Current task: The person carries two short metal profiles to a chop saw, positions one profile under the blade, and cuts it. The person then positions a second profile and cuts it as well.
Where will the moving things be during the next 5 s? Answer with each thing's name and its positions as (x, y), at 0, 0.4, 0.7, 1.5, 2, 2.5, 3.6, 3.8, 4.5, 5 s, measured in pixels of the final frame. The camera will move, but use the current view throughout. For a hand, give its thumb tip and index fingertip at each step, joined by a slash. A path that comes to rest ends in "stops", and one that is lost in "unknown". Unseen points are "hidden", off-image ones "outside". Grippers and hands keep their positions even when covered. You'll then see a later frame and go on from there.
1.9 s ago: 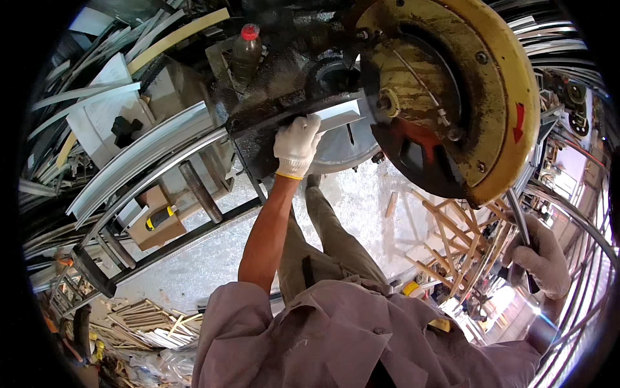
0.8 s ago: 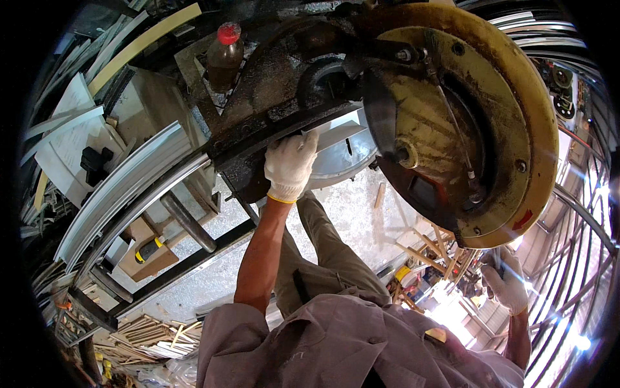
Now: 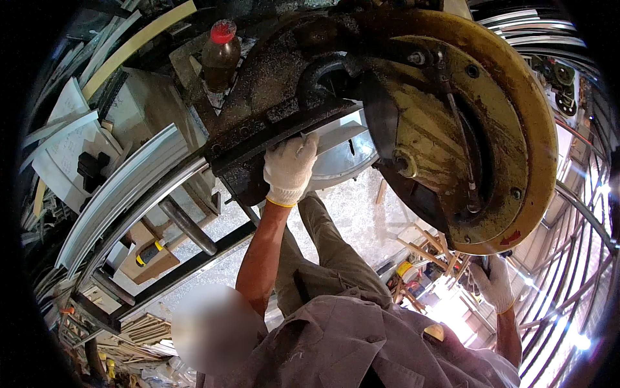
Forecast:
yellow chop saw head with handle: (459, 136) (458, 136) (458, 138) (449, 136) (447, 135) (445, 135) (441, 133) (442, 133) (438, 131) (438, 128)
right hand: (474, 264)/(473, 267) (470, 262)/(468, 273) (468, 261)/(465, 271) (463, 258)/(460, 263) (462, 258)/(460, 267) (460, 258)/(458, 265) (458, 258)/(458, 259) (457, 257)/(457, 259) (457, 258)/(458, 258) (456, 257)/(457, 253)

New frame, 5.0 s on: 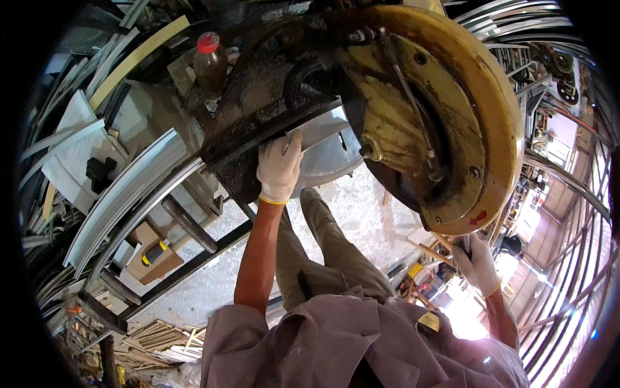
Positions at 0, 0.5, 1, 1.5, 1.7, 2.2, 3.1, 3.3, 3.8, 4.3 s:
short silver aluminum profile: (318, 129) (315, 122) (315, 119) (315, 119) (312, 118) (310, 116) stops
yellow chop saw head with handle: (428, 118) (423, 110) (427, 106) (428, 106) (424, 107) (420, 120) (415, 128) stops
left hand: (297, 152)/(300, 131) (301, 143)/(297, 128) (306, 138)/(297, 128) (305, 138)/(297, 126) (303, 138)/(295, 126) (298, 133)/(291, 121) stops
right hand: (456, 250)/(458, 245) (455, 244)/(455, 243) (456, 240)/(456, 239) (454, 239)/(454, 238) (452, 238)/(452, 238) (449, 237)/(449, 236) (445, 234)/(446, 233) stops

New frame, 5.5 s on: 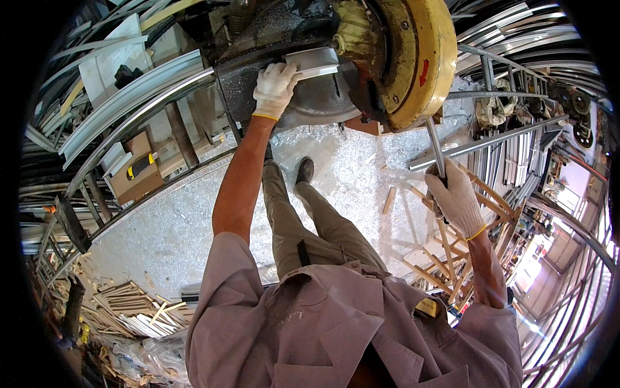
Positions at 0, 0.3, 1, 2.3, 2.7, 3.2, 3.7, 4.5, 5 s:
yellow chop saw head with handle: (396, 58) (396, 57) (396, 58) (392, 56) (391, 56) (390, 58) (390, 57) (389, 57) (386, 47)

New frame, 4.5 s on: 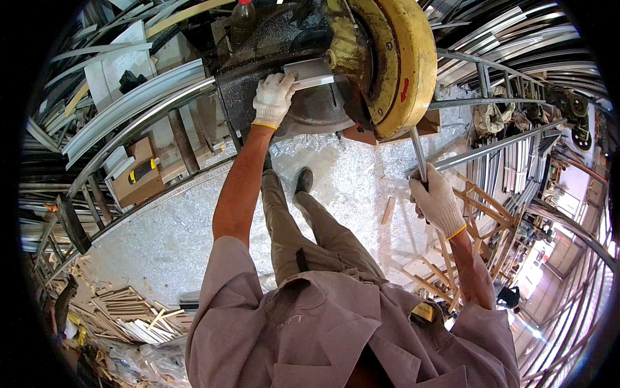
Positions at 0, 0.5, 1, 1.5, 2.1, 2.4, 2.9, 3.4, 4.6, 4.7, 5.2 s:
right hand: (414, 181)/(418, 184) (417, 178)/(420, 181) (410, 179)/(414, 181) (408, 178)/(412, 180) (405, 177)/(408, 181) (404, 176)/(407, 181) (404, 177)/(408, 180) (403, 176)/(407, 179) (399, 175)/(401, 177) stops

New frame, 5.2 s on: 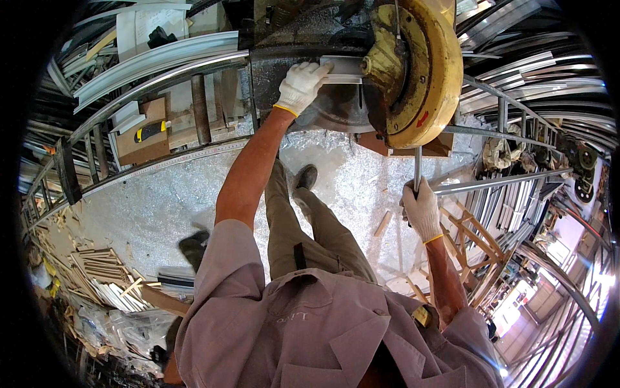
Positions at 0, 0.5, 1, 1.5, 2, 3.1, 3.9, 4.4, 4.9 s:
right hand: (407, 186)/(410, 191) (406, 187)/(408, 190) (406, 185)/(408, 190) (405, 186)/(407, 190) (404, 185)/(406, 190) (401, 183)/(404, 187) (397, 181)/(398, 185) (401, 182)/(404, 187) (438, 198)/(446, 196)

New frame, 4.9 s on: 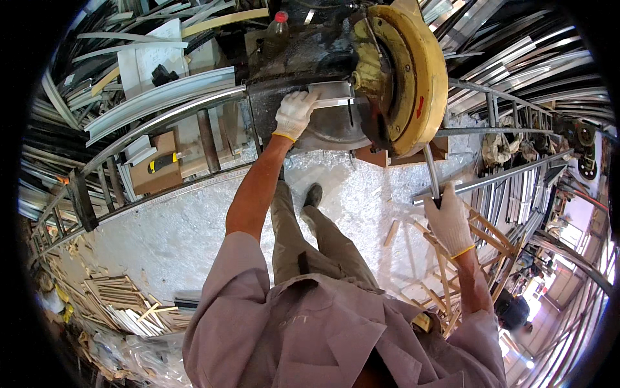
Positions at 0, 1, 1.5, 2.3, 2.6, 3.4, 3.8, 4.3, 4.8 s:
short silver aluminum profile: (330, 94) (301, 124) (303, 113) (387, 210) (390, 233) (397, 274) (370, 275) (344, 272) (244, 233)
yellow chop saw head with handle: (401, 81) (410, 38) stops
left hand: (317, 105)/(318, 91) (287, 138)/(288, 124) (297, 128)/(292, 116) (381, 220)/(379, 214) (377, 250)/(378, 242) (356, 269)/(357, 252) (358, 265)/(350, 239) (314, 267)/(314, 244) (223, 252)/(227, 240)
right hand: (428, 199)/(437, 196) (520, 149)/(520, 144) (510, 192)/(501, 192) (408, 273)/(402, 274) (411, 261)/(401, 251) (386, 288)/(418, 259) (372, 293)/(403, 279) (346, 292)/(373, 260) (254, 257)/(268, 219)

